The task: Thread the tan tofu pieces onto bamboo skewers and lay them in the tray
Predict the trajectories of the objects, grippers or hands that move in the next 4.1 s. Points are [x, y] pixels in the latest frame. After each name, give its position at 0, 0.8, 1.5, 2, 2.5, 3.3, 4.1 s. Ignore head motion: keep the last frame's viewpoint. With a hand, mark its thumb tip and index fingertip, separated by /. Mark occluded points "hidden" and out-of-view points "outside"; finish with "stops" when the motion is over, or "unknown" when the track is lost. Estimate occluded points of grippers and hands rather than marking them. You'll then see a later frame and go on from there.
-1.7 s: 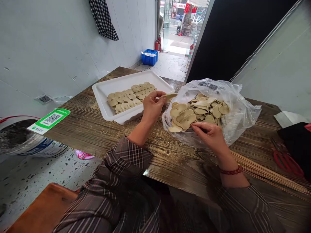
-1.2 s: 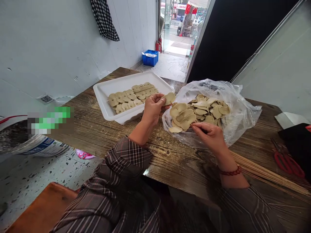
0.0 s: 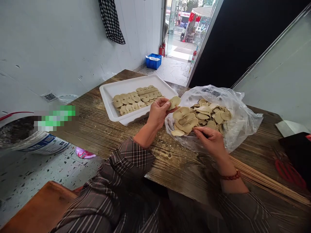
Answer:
bamboo skewer loaded with tofu slices: [186, 120] [186, 119] [185, 118] [185, 119] [185, 116] [181, 119] [170, 95]
oval tan tofu slice: [174, 102] [178, 105] [179, 102] [179, 104] [181, 102] [172, 106] [159, 89]
left hand: [172, 102]/[168, 102] [176, 103]/[175, 103] [179, 107]/[178, 101] [176, 103]/[179, 105] [173, 100]/[183, 103] [182, 111]/[184, 110] [189, 119]/[188, 116]
right hand: [195, 131]/[191, 131] [195, 130]/[192, 130] [193, 130]/[190, 129] [193, 130]/[189, 132] [193, 128]/[189, 130] [191, 133]/[188, 131] [184, 106]/[182, 106]

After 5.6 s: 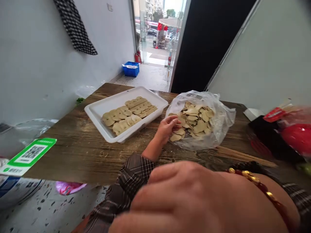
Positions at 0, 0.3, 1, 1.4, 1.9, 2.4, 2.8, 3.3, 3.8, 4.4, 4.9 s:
thin bamboo skewer: hidden hidden hidden hidden [226, 152] [239, 148] [208, 143] [206, 145] [204, 143] [199, 148] [196, 145]
oval tan tofu slice: hidden hidden hidden hidden hidden hidden hidden [175, 125] [176, 122] [179, 121] [182, 122]
left hand: [178, 120]/[177, 118] [178, 118]/[175, 116] [179, 116]/[177, 115] [177, 117]/[175, 116] [177, 118]/[174, 117] [179, 117]/[177, 116] [178, 125]/[179, 124] [176, 129]/[178, 129] [180, 124]/[178, 128] [182, 124]/[180, 119] [181, 123]/[180, 120]

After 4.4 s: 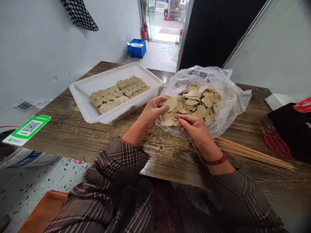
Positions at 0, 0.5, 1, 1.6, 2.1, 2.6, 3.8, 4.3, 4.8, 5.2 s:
thin bamboo skewer: [189, 137] [186, 132] [186, 132] [187, 132] [187, 129] [186, 127] [186, 125] [186, 123] stops
oval tan tofu slice: [170, 104] [174, 106] [174, 106] [175, 107] [176, 107] [176, 107] [178, 110] stops
left hand: [172, 108]/[172, 102] [172, 107]/[172, 103] [172, 105]/[172, 103] [176, 108]/[175, 105] [175, 108]/[173, 106] [176, 107]/[173, 106] [178, 109]/[176, 108] [179, 110]/[176, 109] [181, 112]/[176, 113] [181, 107]/[176, 112]
right hand: [178, 120]/[174, 118] [178, 120]/[174, 118] [179, 120]/[174, 118] [179, 120]/[174, 118] [180, 118]/[175, 119] [180, 118]/[176, 119] stops

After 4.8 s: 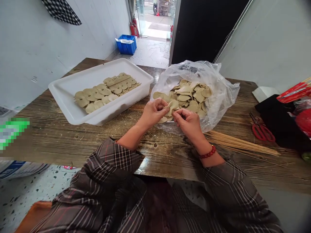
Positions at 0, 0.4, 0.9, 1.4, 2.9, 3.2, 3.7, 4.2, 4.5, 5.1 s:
thin bamboo skewer: [179, 118] [178, 118] [174, 116] [181, 112] [170, 117] stops
oval tan tofu slice: [172, 107] [170, 108] [165, 101] [177, 104] [167, 114] [167, 114] stops
left hand: [173, 109]/[168, 110] [172, 104]/[167, 109] [167, 98]/[163, 105] [172, 112]/[169, 112] [156, 98]/[155, 97] [158, 98]/[156, 98] [162, 101]/[161, 101] [158, 99]/[156, 99] [157, 98]/[155, 99] [160, 100]/[158, 101]
right hand: [173, 113]/[173, 118] [171, 113]/[171, 117] [172, 115]/[169, 116] [178, 110]/[178, 113] [171, 118]/[170, 123] [172, 119]/[170, 122] [172, 117]/[170, 121] stops

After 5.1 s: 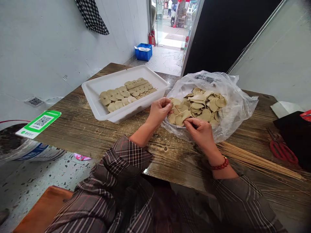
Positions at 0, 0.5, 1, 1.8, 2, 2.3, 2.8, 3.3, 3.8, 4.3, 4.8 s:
thin bamboo skewer: [184, 121] [185, 120] [183, 120] [183, 120] [184, 119] [186, 119] [196, 108] [194, 108] [194, 108] [185, 117] [183, 121]
oval tan tofu slice: [182, 118] [182, 117] [179, 116] [180, 116] [181, 117] [184, 116] [197, 107] [194, 107] [195, 107] [184, 115] [183, 119]
oval tan tofu slice: [174, 103] [176, 105] [177, 109] [178, 110] [179, 110] [182, 113] [193, 99] [191, 100] [191, 100] [179, 110] [177, 114]
oval tan tofu slice: hidden hidden hidden hidden hidden hidden hidden hidden [176, 111] [171, 101] [167, 99]
left hand: [175, 104]/[173, 105] [177, 103]/[176, 105] [173, 101]/[175, 102] [181, 105]/[179, 108] [184, 108]/[181, 111] [183, 107]/[182, 108] [173, 112]/[173, 114] [174, 115]/[174, 115] [175, 109]/[172, 110] [172, 103]/[170, 100] [166, 98]/[165, 97]
right hand: [186, 122]/[183, 124] [185, 121]/[183, 124] [182, 123]/[179, 124] [183, 122]/[180, 123] [183, 122]/[181, 125] [186, 120]/[184, 123] [197, 114]/[194, 115] [196, 114]/[193, 115] [195, 113]/[192, 115] [189, 121]/[187, 124] [188, 125]/[185, 127]

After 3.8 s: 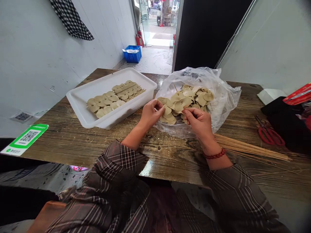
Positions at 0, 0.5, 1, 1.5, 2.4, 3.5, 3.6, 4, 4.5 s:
thin bamboo skewer: [182, 106] [174, 115] [173, 119] [173, 119] [173, 118] stops
oval tan tofu slice: [183, 104] [173, 114] [173, 117] [173, 117] [173, 116] stops
oval tan tofu slice: [178, 98] [168, 109] [167, 113] [167, 113] [167, 112] stops
oval tan tofu slice: [166, 110] [159, 101] [154, 99] [157, 99] [157, 100] [159, 102] [159, 102] stops
left hand: [164, 109]/[162, 110] [160, 103]/[157, 100] [154, 99]/[153, 97] [156, 100]/[153, 99] [156, 101]/[154, 100] [160, 102]/[158, 101] [160, 103]/[158, 101] [161, 106]/[160, 101] [161, 101]/[161, 100]
right hand: [183, 110]/[182, 112] [178, 119]/[177, 122] [178, 123]/[176, 125] [178, 123]/[175, 125] [178, 123]/[175, 124] stops

